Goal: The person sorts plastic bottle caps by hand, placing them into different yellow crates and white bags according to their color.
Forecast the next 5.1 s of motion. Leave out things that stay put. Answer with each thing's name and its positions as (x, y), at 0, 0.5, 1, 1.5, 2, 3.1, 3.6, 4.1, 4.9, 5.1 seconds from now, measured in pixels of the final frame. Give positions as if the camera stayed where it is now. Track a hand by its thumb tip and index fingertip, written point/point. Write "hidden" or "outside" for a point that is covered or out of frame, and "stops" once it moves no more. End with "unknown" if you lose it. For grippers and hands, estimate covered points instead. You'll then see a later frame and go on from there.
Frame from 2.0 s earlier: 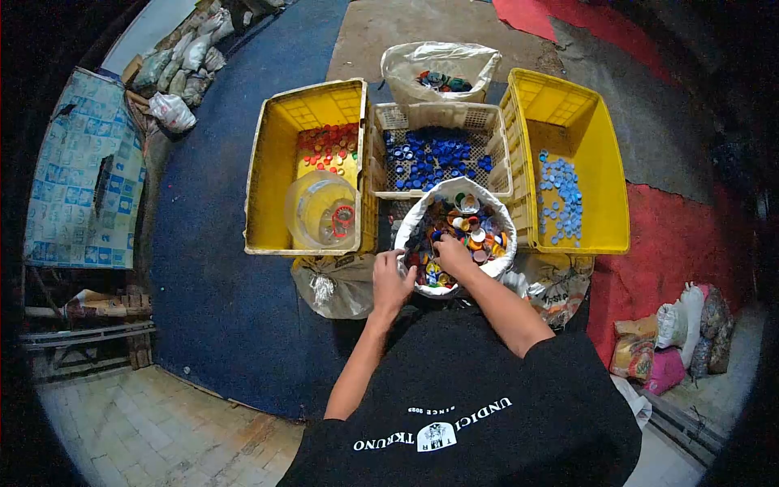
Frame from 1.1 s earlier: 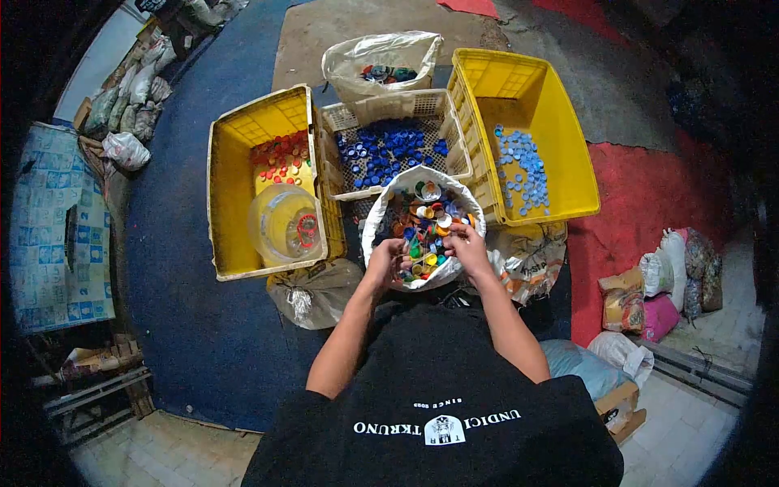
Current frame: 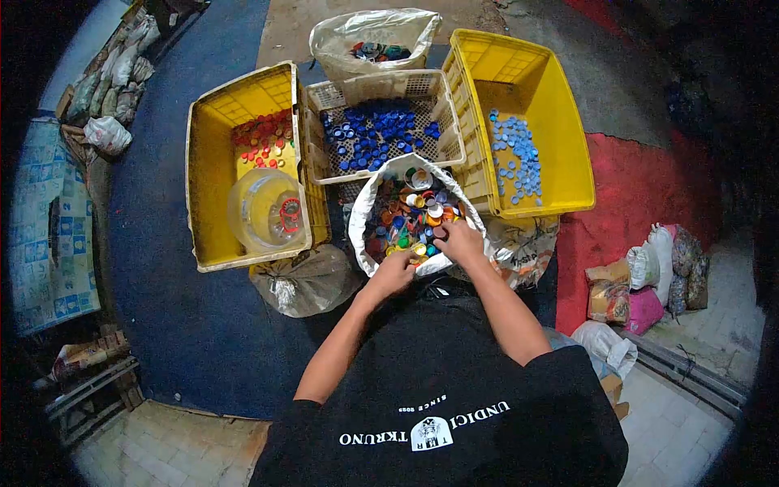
clear plastic cap: (389, 255) (389, 253) (293, 220) hidden hidden hidden hidden hidden hidden hidden
dark blue bottle cap: hidden hidden hidden hidden hidden (452, 224) (396, 256) (343, 291) (380, 220) (369, 153)
left hand: (411, 268)/(416, 258) (375, 232)/(396, 233) (281, 211)/(288, 207) (318, 202)/(328, 195) (380, 260)/(366, 261) (379, 237)/(375, 231) (383, 235)/(395, 237) (332, 275)/(339, 279) (374, 205)/(380, 202) (341, 142)/(367, 143)
right hand: (439, 243)/(445, 228) (408, 248)/(412, 224) (360, 251)/(361, 233) (383, 231)/(386, 213) (394, 224)/(399, 212) (457, 224)/(459, 221) (409, 251)/(402, 239) (377, 231)/(376, 225) (419, 255)/(418, 233) (429, 251)/(430, 233)

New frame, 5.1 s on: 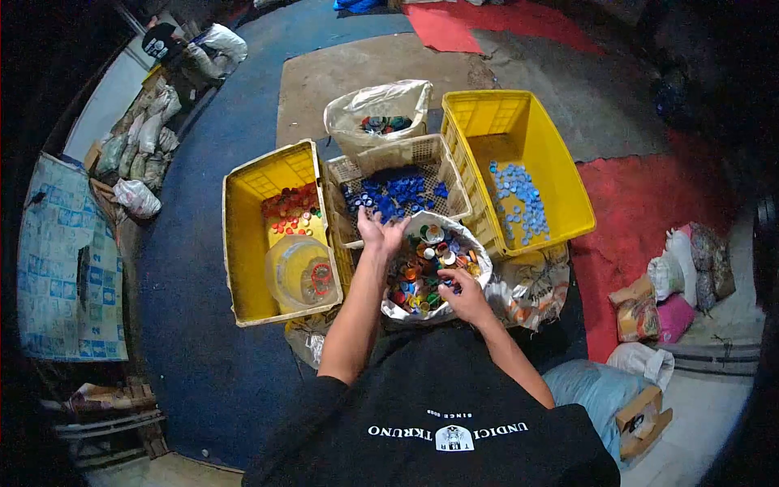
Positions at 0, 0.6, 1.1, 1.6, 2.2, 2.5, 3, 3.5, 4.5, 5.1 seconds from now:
large orange lid: hidden hidden hidden hidden (425, 261) (447, 257) (429, 261) stops
left hand: (361, 206)/(382, 205) (406, 300)/(404, 295) (410, 297)/(408, 285) (399, 280)/(402, 257) (387, 279)/(390, 274) (388, 281)/(389, 273) (386, 275)/(387, 265) (393, 279)/(398, 262) (390, 281)/(388, 278) (398, 297)/(392, 289)
right hand: (443, 287)/(442, 272) (428, 282)/(428, 274) (427, 277)/(424, 266) (439, 298)/(432, 290) (427, 272)/(431, 263) (451, 261)/(456, 252) (403, 279)/(401, 277) (415, 267)/(414, 260) (442, 277)/(437, 270) (444, 273)/(441, 280)

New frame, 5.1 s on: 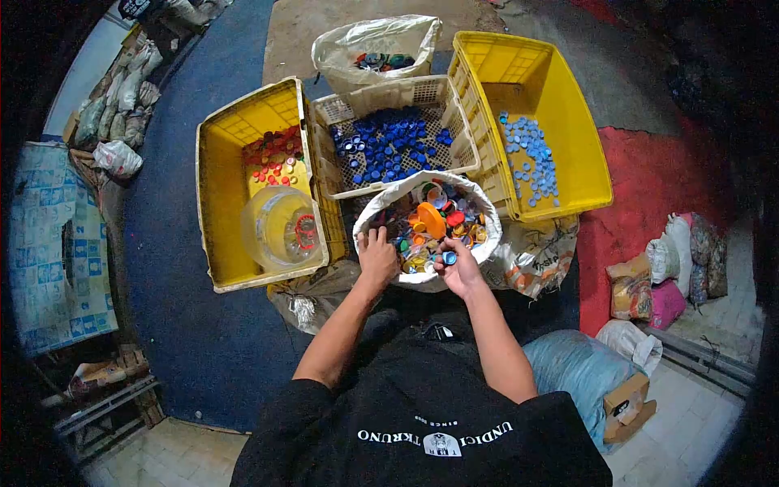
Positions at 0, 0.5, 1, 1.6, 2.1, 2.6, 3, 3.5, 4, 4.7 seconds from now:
large orange lid: (431, 220) (431, 220) (431, 220) (431, 220) (431, 220) (414, 262) (413, 260) (400, 248) (382, 223) (393, 211)
light blue bottle caps: (449, 257) (446, 268) (450, 264) (556, 186) hidden hidden hidden hidden hidden hidden
left hand: (392, 261)/(386, 251) (410, 262)/(399, 243) (432, 248)/(430, 247) (529, 161)/(526, 173) (413, 259)/(408, 250) (401, 259)/(397, 246) (432, 276)/(420, 262) (417, 265)/(408, 256) (389, 244)/(387, 238) (430, 219)/(429, 216)
right hand: (449, 239)/(446, 247) (434, 242)/(430, 249) (442, 253)/(436, 255) (581, 191)/(557, 188) (458, 229)/(458, 220) (428, 270)/(421, 262) (453, 229)/(451, 220) (447, 227)/(447, 221) (441, 230)/(439, 226) (498, 239)/(491, 234)

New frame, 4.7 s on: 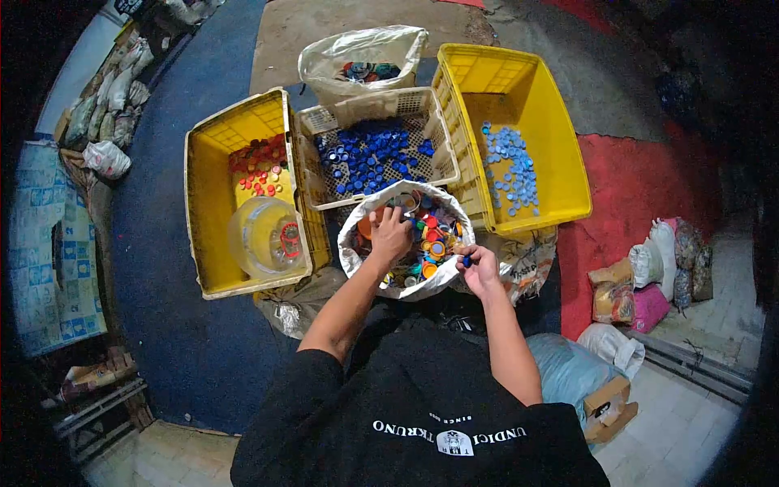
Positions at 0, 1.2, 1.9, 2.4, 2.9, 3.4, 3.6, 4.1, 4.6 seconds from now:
large orange lid: (369, 226) (369, 226) (369, 226) (369, 226) (369, 226) (369, 226) (369, 226) (369, 226) (393, 220)
handful of dark blue caps: (466, 261) (361, 287) (371, 275) (370, 274) (382, 272) (394, 269) (384, 224) hidden hidden
light blue bottle cap: hidden hidden hidden hidden (422, 237) (410, 255) (411, 250) (412, 238) hidden
left hand: (409, 232)/(408, 229) (360, 263)/(364, 270) (366, 250)/(377, 255) (362, 250)/(373, 255) (417, 236)/(415, 235) (393, 245)/(405, 250) (366, 201)/(385, 201) (370, 239)/(370, 231) (370, 294)/(381, 286)
right hand: (473, 252)/(466, 248) (442, 239)/(440, 238) (446, 254)/(449, 247) (440, 251)/(444, 244) (429, 238)/(428, 234) (411, 248)/(410, 244) (397, 219)/(398, 202) (413, 244)/(417, 230) (408, 236)/(406, 232)

